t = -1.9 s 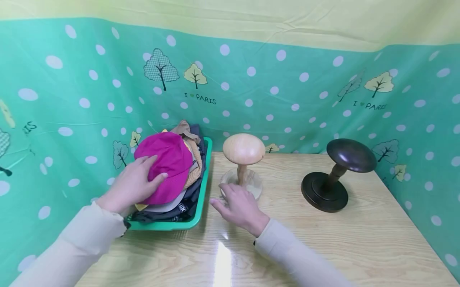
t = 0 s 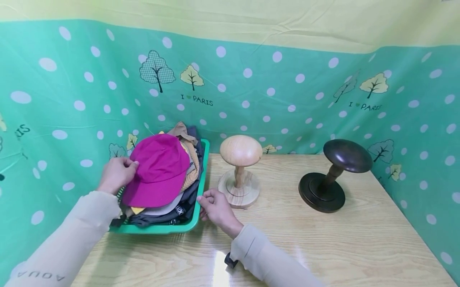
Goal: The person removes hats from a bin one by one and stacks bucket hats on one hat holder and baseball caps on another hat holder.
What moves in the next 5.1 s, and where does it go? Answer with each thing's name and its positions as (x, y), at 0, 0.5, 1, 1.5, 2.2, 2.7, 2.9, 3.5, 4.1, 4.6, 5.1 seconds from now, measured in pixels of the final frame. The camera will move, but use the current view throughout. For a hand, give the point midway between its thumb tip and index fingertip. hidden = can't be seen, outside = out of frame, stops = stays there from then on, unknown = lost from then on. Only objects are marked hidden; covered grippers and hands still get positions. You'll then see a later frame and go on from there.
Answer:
magenta baseball cap: (158, 170) (155, 169) (153, 167) (158, 163) (178, 176) (178, 186) (181, 184) (197, 181) (227, 135) (240, 136) (241, 149)
left hand: (131, 167) (125, 158) (124, 153) (130, 149) (146, 163) (138, 174) (141, 174) (161, 167) (191, 118) (214, 128) (214, 149)
right hand: (195, 200) (195, 201) (195, 201) (196, 199) (201, 194) (202, 193) (206, 190) (225, 173) (255, 122) (264, 131) (264, 152)

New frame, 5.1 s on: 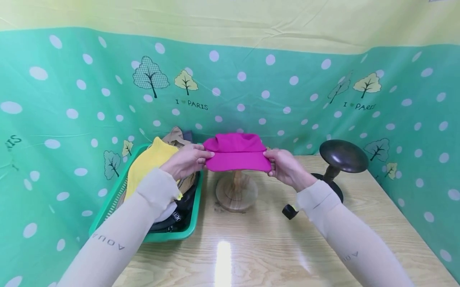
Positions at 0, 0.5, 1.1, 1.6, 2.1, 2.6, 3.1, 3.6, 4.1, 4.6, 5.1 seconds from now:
magenta baseball cap: (236, 152) (237, 166) (238, 177) (238, 182) (238, 178) stops
yellow bucket hat: (151, 167) (151, 167) (151, 167) (151, 167) (151, 167) (151, 167) (151, 167) (151, 167) (151, 167) (146, 183) (145, 183)
left hand: (209, 153) (208, 170) (211, 185) (216, 191) (218, 194) (209, 198) (179, 187) (152, 177) (131, 173) (128, 184) (128, 186)
right hand: (260, 155) (261, 172) (261, 186) (261, 192) (258, 192) (268, 189) (253, 196) (233, 204) (212, 208) (198, 211) (193, 209)

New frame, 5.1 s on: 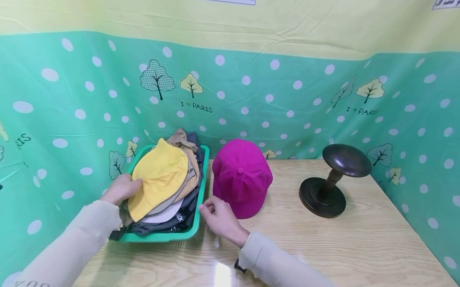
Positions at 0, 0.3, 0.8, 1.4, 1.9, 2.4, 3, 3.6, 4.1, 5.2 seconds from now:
yellow bucket hat: (157, 178) (158, 178) (156, 177) (156, 178) (152, 169) (176, 174) (182, 184) (185, 189) (182, 191) (158, 175)
left hand: (132, 185) (130, 186) (119, 177) (128, 169) (130, 146) (165, 157) (189, 182) (186, 184) (169, 177) (104, 157)
right hand: (197, 210) (197, 211) (195, 212) (195, 213) (195, 202) (181, 165) (183, 174) (184, 180) (194, 177) (207, 184)

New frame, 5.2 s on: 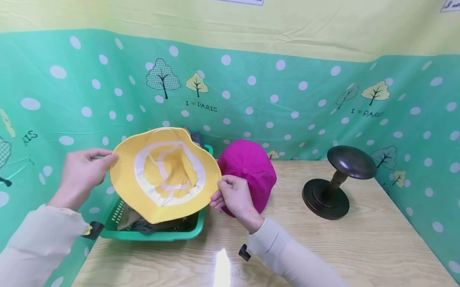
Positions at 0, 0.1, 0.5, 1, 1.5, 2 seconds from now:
yellow bucket hat: (165, 174) (164, 168) (158, 144) (159, 163) (166, 177) (192, 156)
left hand: (110, 155) (109, 150) (104, 136) (106, 157) (121, 172) (143, 147)
right hand: (212, 183) (210, 179) (210, 158) (207, 160) (209, 160) (240, 154)

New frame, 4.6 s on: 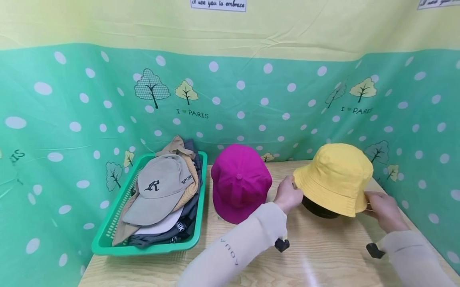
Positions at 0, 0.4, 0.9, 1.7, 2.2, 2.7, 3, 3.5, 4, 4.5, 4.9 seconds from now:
gray baseball cap with letter R: (157, 189) (157, 189) (157, 189) (157, 189) (157, 189) (157, 189) (158, 191) (158, 188) (155, 191) (162, 193) (172, 198)
left hand: (296, 185) (294, 200) (265, 206) (181, 185) (150, 173) (137, 177) (134, 183) (135, 177) (125, 176) (131, 180) (142, 187)
right hand: (361, 196) (371, 189) (346, 188) (252, 204) (212, 216) (197, 219) (195, 225) (195, 226) (195, 225) (197, 207) (200, 204)

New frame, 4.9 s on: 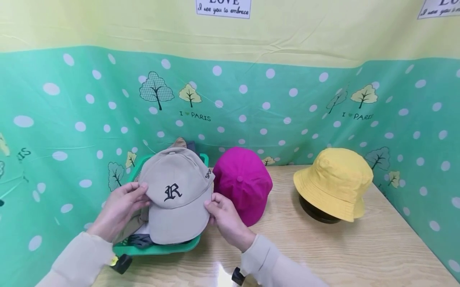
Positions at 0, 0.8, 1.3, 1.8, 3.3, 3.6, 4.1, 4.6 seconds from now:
gray baseball cap with letter R: (175, 195) (184, 195) (204, 176) (235, 147) (242, 193) (240, 192) stops
left hand: (144, 186) (152, 194) (170, 169) (206, 142) (214, 196) (212, 195) (213, 197) (205, 192)
right hand: (201, 205) (215, 196) (239, 167) (266, 142) (268, 198) (265, 201) (264, 200) (269, 202)

